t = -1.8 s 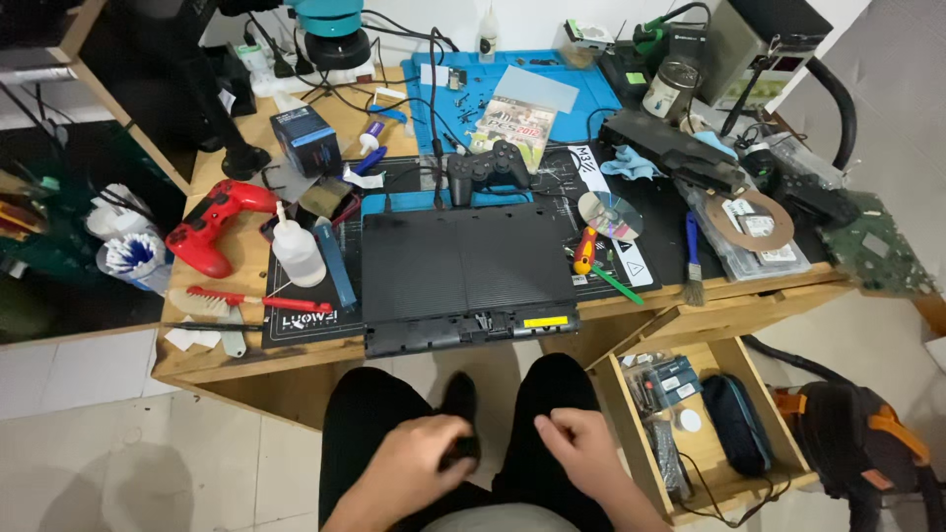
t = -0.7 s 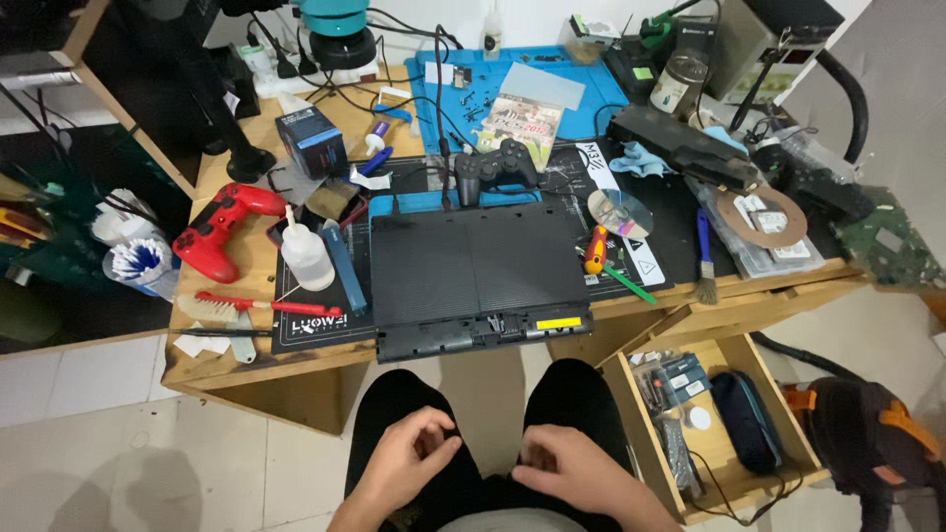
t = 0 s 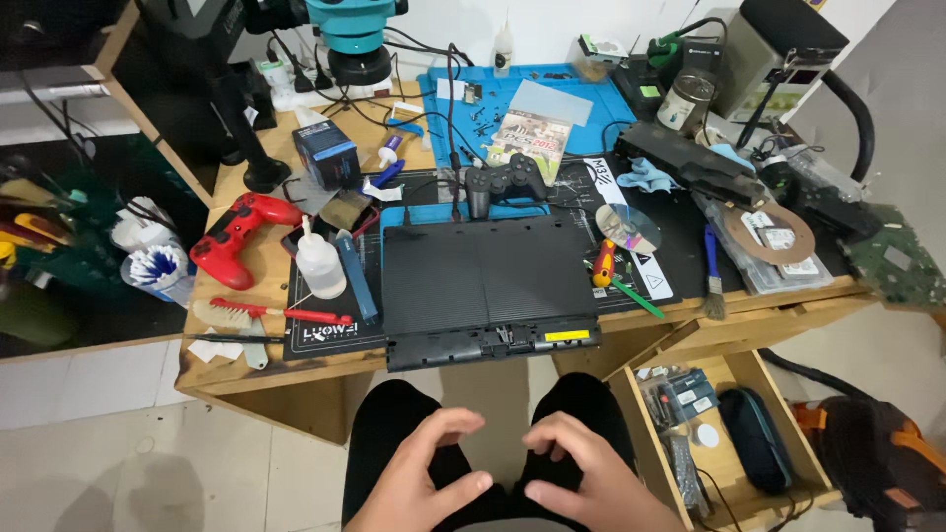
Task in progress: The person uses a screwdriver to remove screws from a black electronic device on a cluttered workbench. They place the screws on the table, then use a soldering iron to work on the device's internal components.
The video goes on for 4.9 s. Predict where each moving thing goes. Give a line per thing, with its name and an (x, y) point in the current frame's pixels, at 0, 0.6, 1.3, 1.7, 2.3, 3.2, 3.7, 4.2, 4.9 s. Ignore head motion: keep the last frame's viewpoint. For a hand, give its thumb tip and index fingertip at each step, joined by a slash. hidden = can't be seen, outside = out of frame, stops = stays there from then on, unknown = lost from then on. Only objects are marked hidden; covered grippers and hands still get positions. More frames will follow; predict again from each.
red and yellow screwdriver: (605, 259) (605, 259) (605, 259) (605, 259) (605, 259) (605, 259) (605, 259) (605, 252) (637, 281)
left hand: (489, 470)/(484, 425) (504, 472)/(496, 446) (491, 489)/(485, 462) (482, 486)/(477, 462) (472, 490)/(471, 465) (473, 461)/(452, 375) (508, 520)/(520, 463) (490, 499)/(499, 447) (489, 469)/(496, 424)
right hand: (528, 480)/(525, 451) (552, 458)/(603, 473) (542, 460)/(591, 471) (540, 461)/(590, 472) (548, 462)/(592, 472) (598, 442)/(579, 365) (568, 490)/(553, 464) (596, 258)/(620, 267) (648, 295)/(660, 288)

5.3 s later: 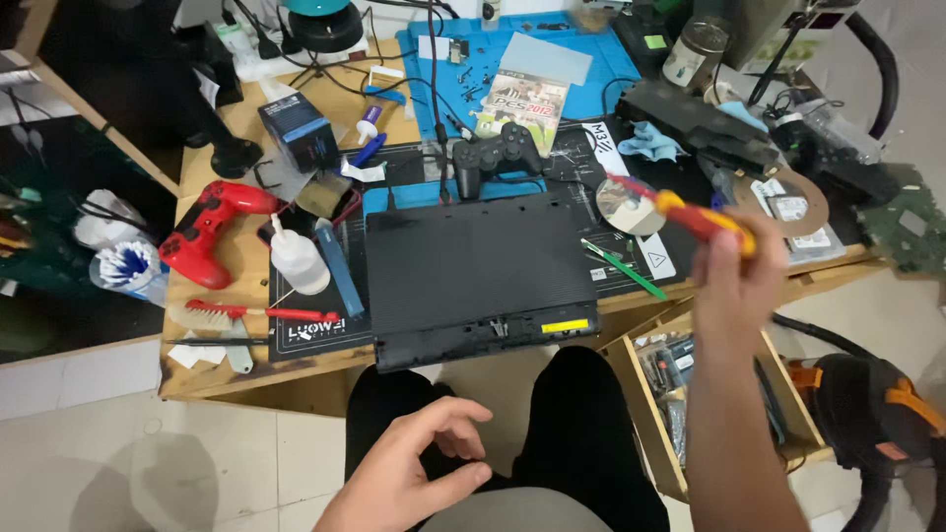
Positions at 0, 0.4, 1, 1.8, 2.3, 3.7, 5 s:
red and yellow screwdriver: (683, 213) (527, 78) (491, 78) (584, 161) (606, 233) (654, 222) (641, 254)
small dark screw: hidden hidden hidden (467, 164) (482, 232) (543, 203) (503, 287)
left hand: (488, 467)/(494, 421) (516, 444)/(521, 398) (508, 414)/(514, 366) (466, 230)/(443, 180) (482, 243)/(492, 232) (421, 137)/(419, 115) (486, 293)/(504, 283)
right hand: (725, 229)/(717, 217) (535, 66)/(540, 55) (498, 66)/(501, 68) (652, 161)/(634, 139) (674, 235)/(655, 211) (716, 230)/(704, 211) (668, 228)/(728, 211)

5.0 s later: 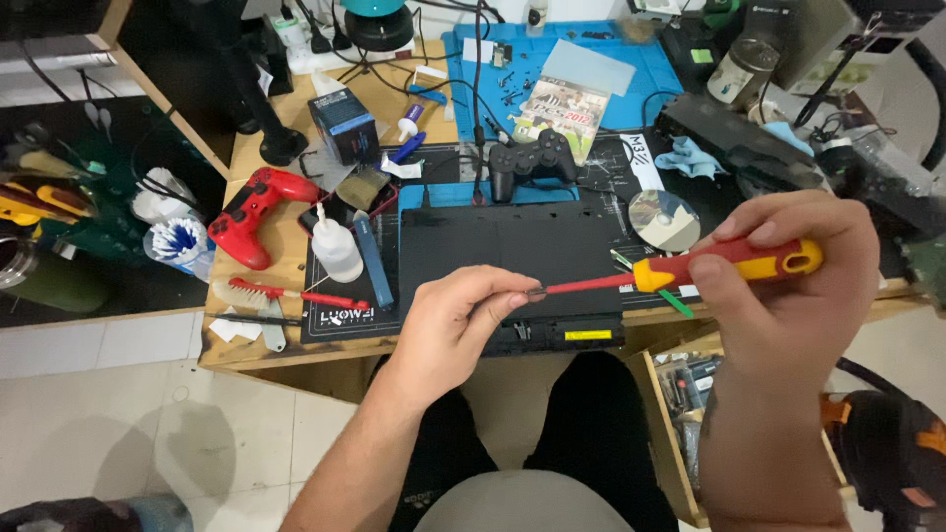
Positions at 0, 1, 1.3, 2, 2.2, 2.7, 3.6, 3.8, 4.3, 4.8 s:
red and yellow screwdriver: (677, 270) (682, 283) (690, 294) (729, 309) (736, 316) (705, 299) stops
small dark screw: (535, 291) (541, 302) (547, 309) (594, 328) hidden hidden hidden hidden hidden hidden
left hand: (518, 295)/(536, 287) (522, 307)/(533, 279) (530, 314)/(538, 285) (586, 341)/(593, 296) (598, 325)/(609, 283) stops
right hand: (705, 247)/(768, 235) (691, 282)/(765, 244) (698, 307)/(759, 257) (744, 294)/(798, 268) (733, 306)/(770, 285) (685, 290)/(718, 279) (676, 293)/(710, 276) (679, 291)/(712, 276) (683, 290)/(716, 276) (685, 292)/(720, 274)

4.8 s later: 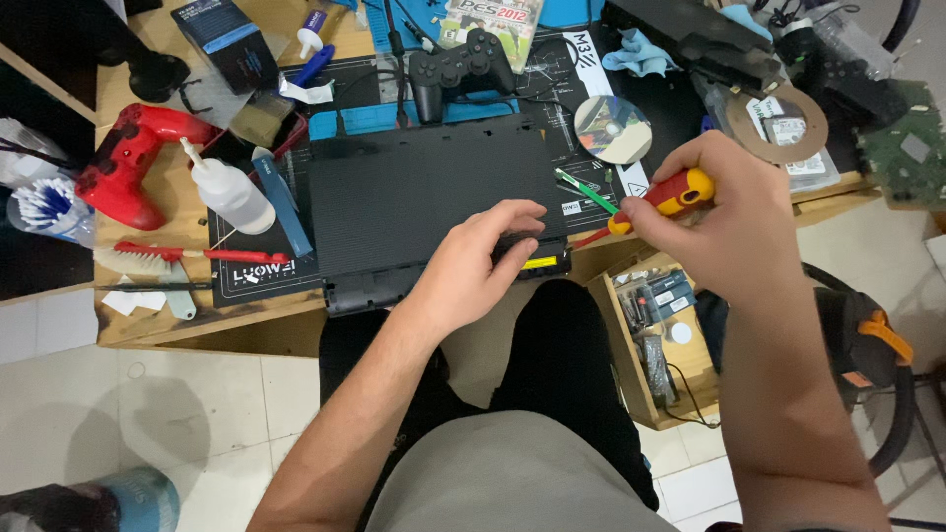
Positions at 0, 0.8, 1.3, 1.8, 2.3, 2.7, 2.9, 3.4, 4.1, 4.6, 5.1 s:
red and yellow screwdriver: (646, 208) (640, 212) (623, 208) (630, 205) (609, 206) (614, 212) (610, 221) (610, 215) (616, 215) (603, 215) (605, 206)
left hand: (531, 246)/(542, 212) (532, 246)/(544, 215) (594, 240)/(603, 186) (632, 244)/(625, 164) (627, 245)/(616, 143) (621, 246)/(615, 147) (627, 257)/(627, 153) (615, 244)/(617, 152) (617, 246)/(628, 166) (622, 248)/(614, 151) (611, 244)/(625, 187)
right hand: (625, 205)/(663, 181) (617, 210)/(654, 187) (601, 230)/(625, 187) (606, 231)/(703, 214) (637, 214)/(690, 194) (693, 199)/(695, 189) (671, 229)/(637, 169) (625, 233)/(637, 174) (699, 227)/(617, 222) (626, 232)/(638, 184) (605, 233)/(665, 197)

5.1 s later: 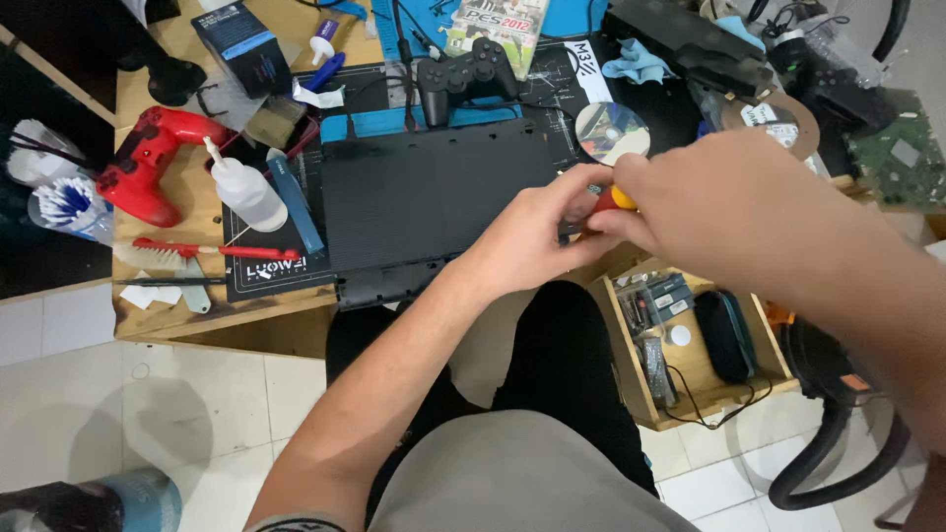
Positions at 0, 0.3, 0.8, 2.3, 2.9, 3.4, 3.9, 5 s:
red and yellow screwdriver: (605, 202) (604, 206) (605, 198) outside outside (524, 64) (540, 103) (538, 119)
small dark screw: hidden hidden hidden hidden outside (399, 94) (405, 139) (404, 157)
left hand: (611, 238)/(624, 184) (614, 235)/(617, 162) (613, 229)/(615, 159) (507, 238)/(502, 203) (461, 188)/(453, 160) (422, 130)/(390, 74) (404, 157)/(409, 143) (407, 166)/(412, 154)
right hand: (605, 229)/(662, 194) (614, 223)/(611, 179) (616, 220)/(618, 194) outside outside (559, 70)/(560, 34) (566, 111)/(570, 68) (562, 128)/(566, 90)

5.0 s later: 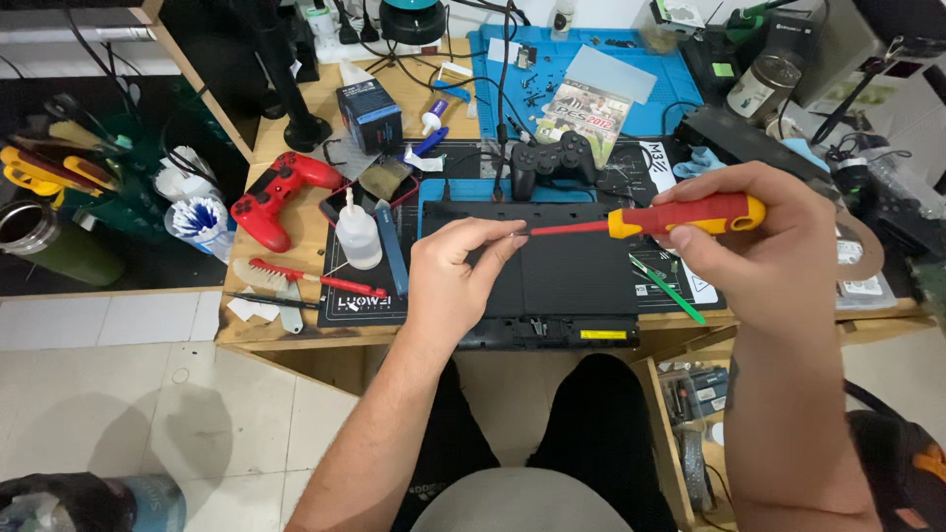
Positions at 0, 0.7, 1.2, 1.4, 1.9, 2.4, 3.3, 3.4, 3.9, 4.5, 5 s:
red and yellow screwdriver: (649, 220) (649, 248) (661, 244) (664, 246) (668, 243) (660, 241) (671, 280) (674, 286) (646, 295) (685, 277) (678, 280)
small dark screw: (522, 232) (534, 254) (537, 253) (538, 255) (541, 253) (537, 252) (576, 299) (583, 304) (582, 324) (575, 302) (574, 305)
left hand: (518, 239)/(524, 229) (531, 260)/(535, 255) (533, 261)/(537, 247) (533, 262)/(542, 252) (537, 261)/(542, 254) (532, 259)/(540, 250) (576, 303)/(582, 298) (584, 310)/(589, 307) (575, 325)/(597, 298) (567, 313)/(568, 275) (564, 311)/(566, 269)
right hand: (670, 230)/(677, 201) (679, 270)/(672, 245) (691, 258)/(690, 221) (694, 257)/(692, 225) (692, 258)/(696, 219) (688, 251)/(687, 223) (674, 296)/(696, 245) (670, 294)/(688, 258) (631, 307)/(652, 275) (687, 270)/(720, 254) (681, 274)/(714, 249)

